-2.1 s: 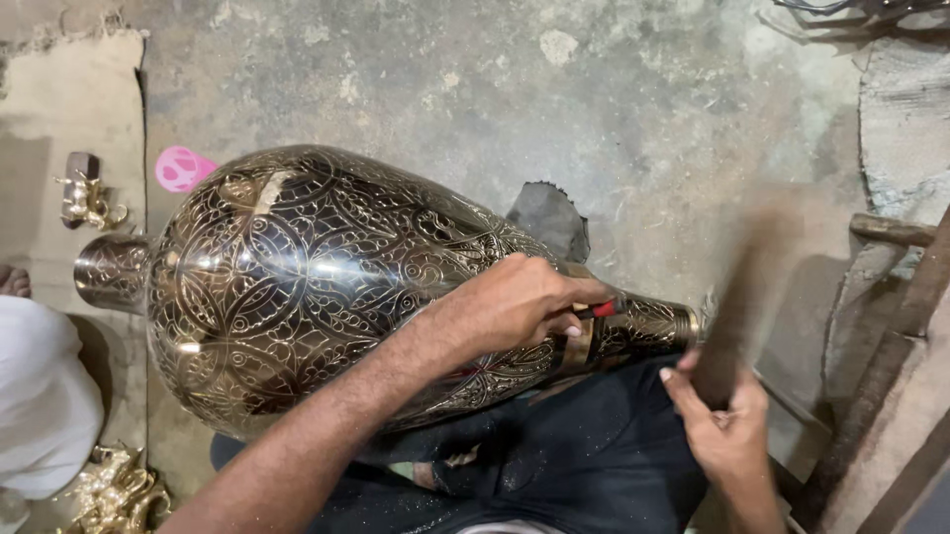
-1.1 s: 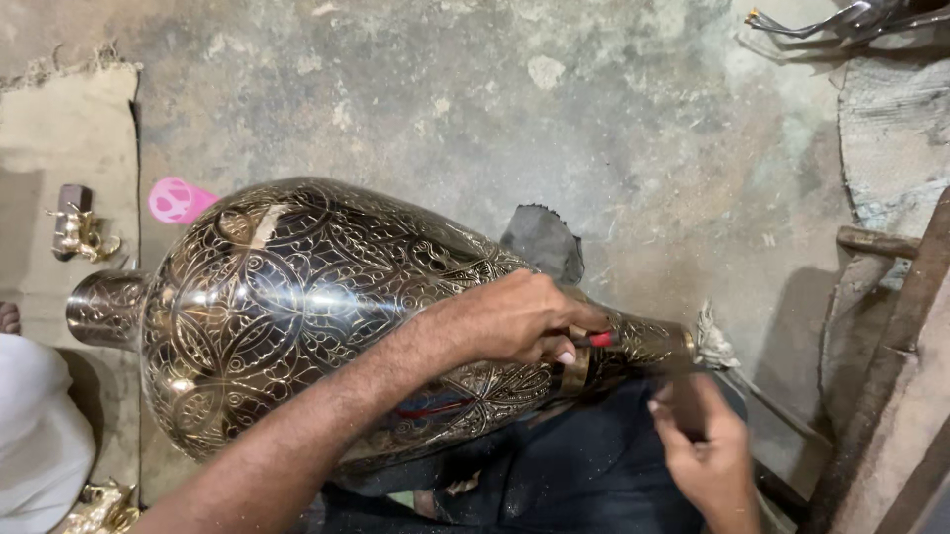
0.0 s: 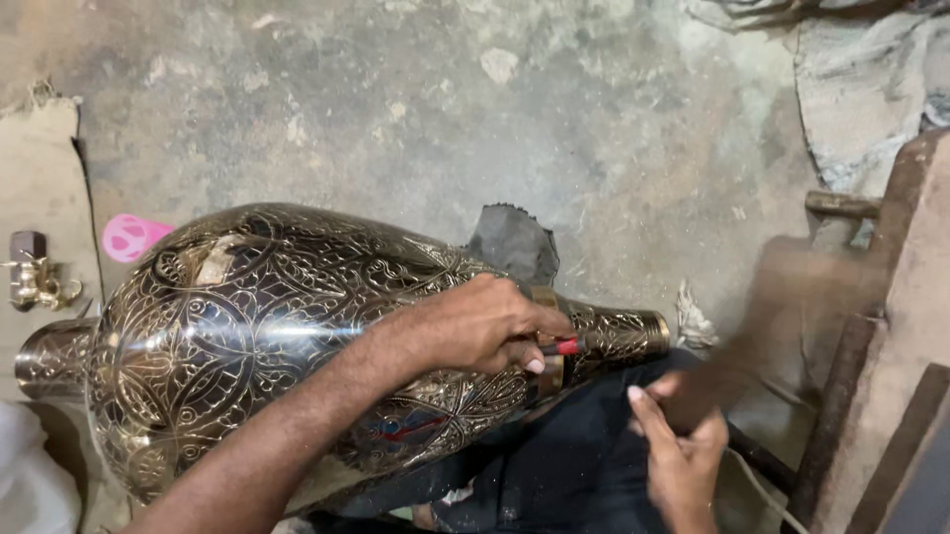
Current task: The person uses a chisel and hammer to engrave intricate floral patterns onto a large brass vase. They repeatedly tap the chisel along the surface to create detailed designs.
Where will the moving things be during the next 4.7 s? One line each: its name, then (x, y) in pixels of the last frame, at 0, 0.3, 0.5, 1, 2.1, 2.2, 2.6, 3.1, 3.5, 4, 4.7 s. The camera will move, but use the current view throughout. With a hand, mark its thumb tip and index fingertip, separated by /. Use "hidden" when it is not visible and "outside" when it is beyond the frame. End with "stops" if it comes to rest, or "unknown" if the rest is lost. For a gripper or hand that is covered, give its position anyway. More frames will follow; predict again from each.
wooden stick mallet: (738, 349) (614, 352) (630, 353) (621, 362) (617, 342) (713, 337) (702, 346) (610, 340) (623, 338) (594, 310) (613, 286)
red-handled chisel: (561, 349) (563, 347) (565, 343) (560, 346) (548, 333) (546, 331) (547, 337) (548, 333) (524, 324) (516, 323) (515, 327)
left hand: (548, 369)/(571, 330) (547, 371)/(572, 331) (545, 368)/(559, 338) (548, 369)/(578, 333) (529, 354)/(550, 320) (533, 354)/(548, 322) (536, 360)/(552, 319) (540, 361)/(552, 323) (525, 357)/(532, 318) (502, 345)/(511, 307) (504, 349)/(513, 314)
right hand: (641, 390)/(661, 387) (632, 404)/(640, 390) (640, 396)/(651, 383) (626, 416)/(638, 398) (628, 411)/(638, 397) (634, 410)/(644, 393) (647, 389)/(660, 382) (639, 404)/(647, 380) (630, 419)/(646, 401) (649, 383)/(650, 334) (682, 350)/(687, 326)

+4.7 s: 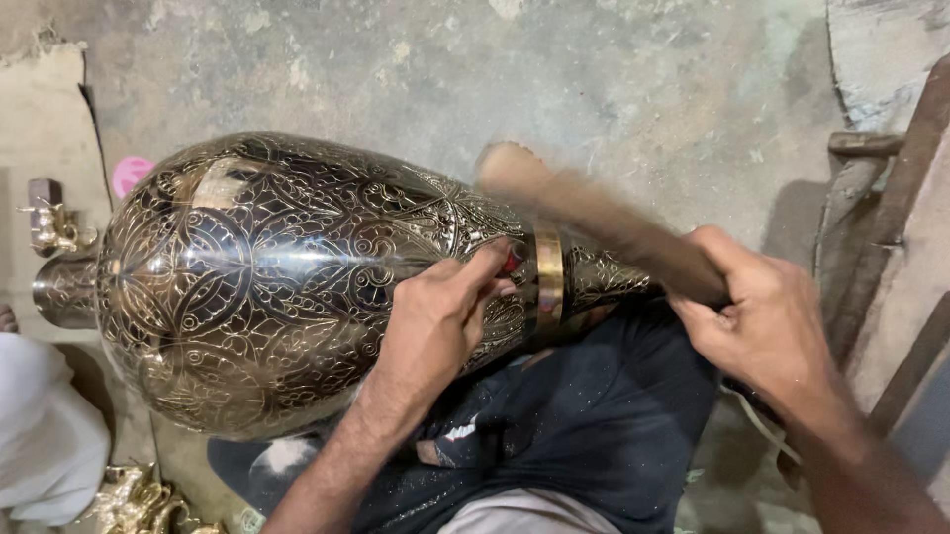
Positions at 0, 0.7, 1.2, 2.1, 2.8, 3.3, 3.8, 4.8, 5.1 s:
wooden stick mallet: (612, 225) (577, 242) (657, 219) (671, 276) (631, 232) (681, 245) (625, 238) (773, 213) (766, 207)
red-handled chisel: (509, 261) (509, 258) (512, 260) (487, 286) (513, 286) (506, 272) stops
left hand: (497, 285)/(507, 247) (495, 279)/(508, 248) (496, 280)/(512, 251) (491, 308)/(490, 265) (488, 301)/(505, 265) (486, 298)/(499, 266) (481, 303)/(505, 264) (493, 294)/(506, 263) (497, 288)/(506, 258)
right hand: (680, 289)/(686, 265) (657, 294)/(662, 274) (666, 280)/(675, 269) (648, 364)/(662, 345) (667, 314)/(680, 281) (656, 318)/(653, 295) (666, 303)/(676, 284) (650, 323)/(670, 311) (672, 324)/(689, 303)

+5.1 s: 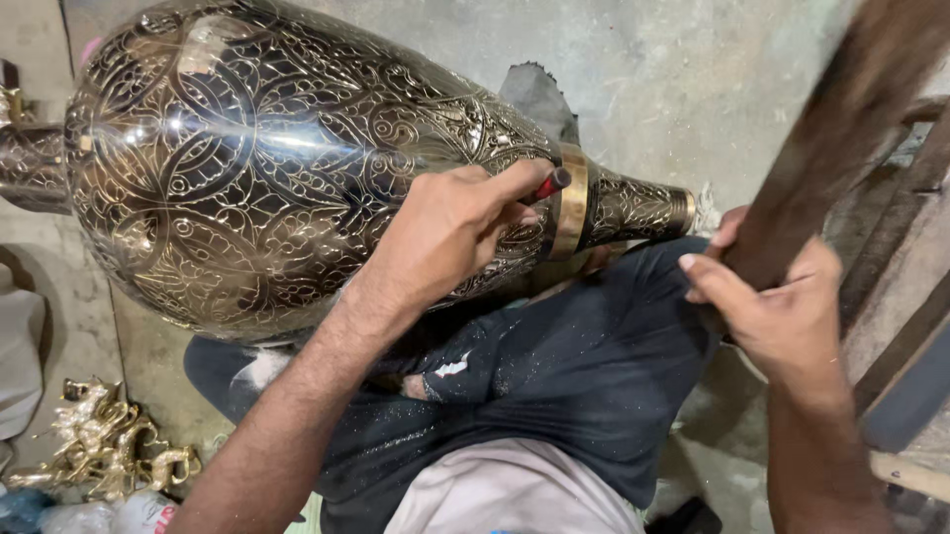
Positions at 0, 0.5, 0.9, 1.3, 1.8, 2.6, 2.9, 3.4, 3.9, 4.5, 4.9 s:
wooden stick mallet: (824, 133) (642, 207) (692, 188) (658, 183) (775, 182) (628, 196) (752, 181) (777, 160) (643, 217) (693, 228) (693, 206)
red-handled chisel: (545, 187) (545, 190) (549, 192) (550, 194) (552, 194) (551, 201) (546, 205) (550, 203) (550, 201) (546, 210) (532, 162)
left hand: (526, 203)/(543, 167) (524, 207)/(543, 170) (523, 211)/(540, 183) (524, 214)/(542, 182) (518, 221)/(550, 180) (515, 218)/(545, 188) (524, 223)/(547, 186) (511, 222)/(546, 187) (512, 221)/(549, 184) (514, 226)/(541, 199) (530, 182)/(539, 142)
right hand: (702, 260)/(721, 240) (693, 282)/(702, 247) (674, 272)/(687, 252) (665, 279)/(675, 258) (647, 266)/(673, 259) (643, 284)/(653, 256) (648, 266)/(672, 263) (638, 278)/(669, 271) (642, 298)/(655, 272) (634, 290)/(657, 284) (659, 309)/(672, 257)

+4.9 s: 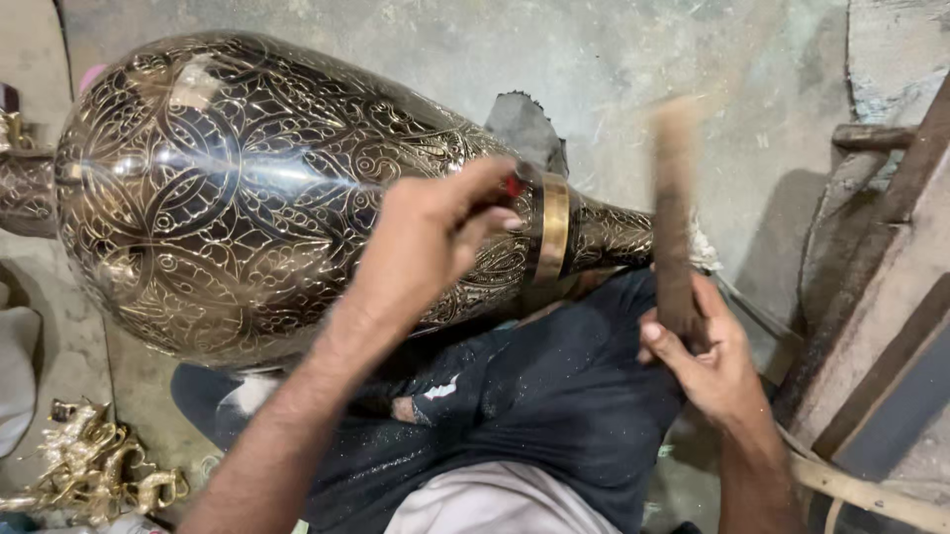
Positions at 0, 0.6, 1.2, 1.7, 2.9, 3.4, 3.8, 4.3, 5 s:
wooden stick mallet: (674, 223) (601, 226) (771, 181) (675, 259) (612, 236) (808, 140) (684, 185) (596, 215) (633, 207)
red-handled chisel: (511, 185) (529, 216) (544, 215) (540, 217) (548, 210) (539, 208) (541, 210) (542, 215) (560, 213)
left hand: (509, 205)/(516, 166) (497, 238)/(526, 189) (520, 237)/(540, 199) (515, 238)/(532, 207) (511, 236)/(546, 186) (513, 242)/(538, 189) (511, 241)/(539, 187) (516, 236)/(544, 189) (521, 236)/(549, 204)
right hand: (643, 325)/(656, 272) (645, 303)/(653, 257) (657, 254)/(673, 243) (631, 302)/(649, 293) (657, 309)/(664, 275) (688, 225)/(701, 213) (683, 250)/(698, 243) (681, 267)/(686, 237) (674, 268)/(682, 243)

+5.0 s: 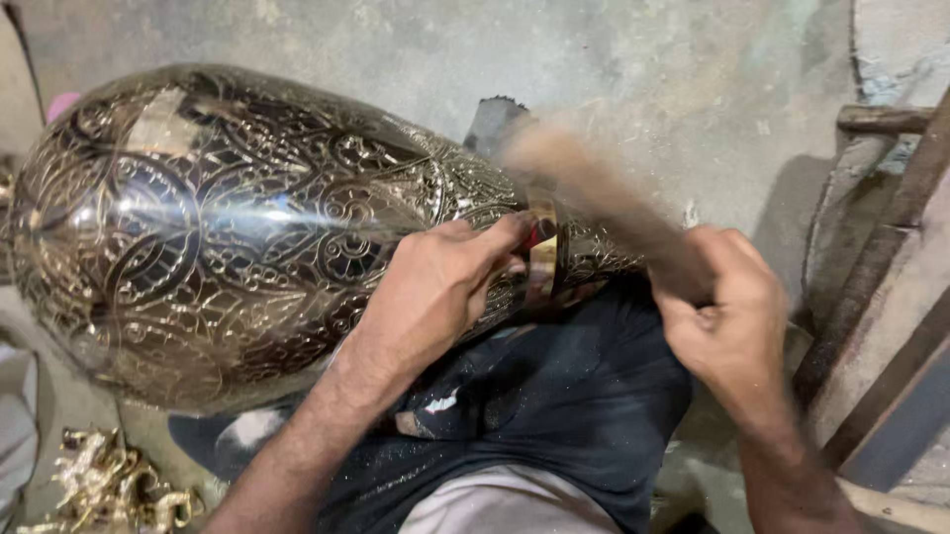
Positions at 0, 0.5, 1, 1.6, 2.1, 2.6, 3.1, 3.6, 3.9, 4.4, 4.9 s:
large engraved brass vase: (252, 237) (252, 237) (252, 237) (252, 237) (252, 237) (252, 237) (252, 237) (252, 237) (252, 237) (252, 237) (285, 243)
wooden stick mallet: (616, 215) (721, 216) (675, 246) (614, 227) (567, 215) (507, 194) (533, 229) (599, 217) (599, 394) (563, 420) (563, 420)
red-handled chisel: (533, 234) (529, 243) (531, 240) (502, 245) (494, 250) (490, 253) (467, 255) (444, 257) (16, 358) (132, 295) (124, 256)
left hand: (492, 260)/(519, 226) (502, 264)/(518, 231) (507, 264)/(522, 231) (500, 264)/(497, 219) (488, 266)/(484, 226) (484, 265)/(490, 240) (489, 262)/(493, 236) (454, 266)/(453, 234) (64, 364)/(61, 362) (148, 284)/(147, 290) outside/(32, 163)
right hand: (663, 280)/(670, 253) (673, 258)/(688, 252) (652, 282)/(662, 265) (647, 307)/(677, 274) (672, 273)/(680, 250) (682, 275)/(680, 242) (700, 270)/(683, 251) (708, 268)/(718, 256) (707, 450)/(692, 405) (775, 226)/(782, 213) (764, 158)/(752, 177)

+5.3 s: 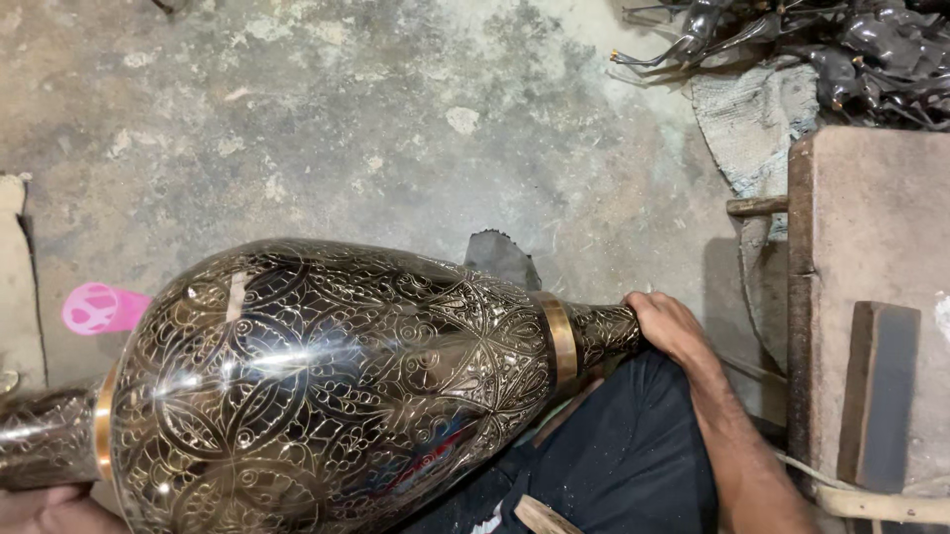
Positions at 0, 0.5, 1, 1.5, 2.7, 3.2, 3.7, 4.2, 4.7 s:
large engraved brass vase: (319, 389) (329, 401) (327, 418) (326, 410) (343, 399) stops
wooden stick mallet: (549, 518) (549, 518) (549, 518) (549, 518) (549, 518) (623, 522) (624, 408) (611, 369) (647, 357)
red-handled chisel: (107, 422) (111, 376) (108, 383) (113, 376) outside (479, 401) (569, 384) stops
left hand: outside/(32, 416) outside/(72, 388) (6, 438)/(69, 397) outside/(68, 376) outside (496, 435)/(489, 377) (557, 402)/(570, 376) (551, 401)/(570, 368) (549, 396)/(569, 375)
right hand: (636, 298)/(631, 316) (701, 299)/(673, 287) (681, 293)/(658, 277) (649, 276)/(628, 291) outside outside (654, 504)/(660, 454) (675, 461)/(679, 414) (683, 452)/(690, 420)

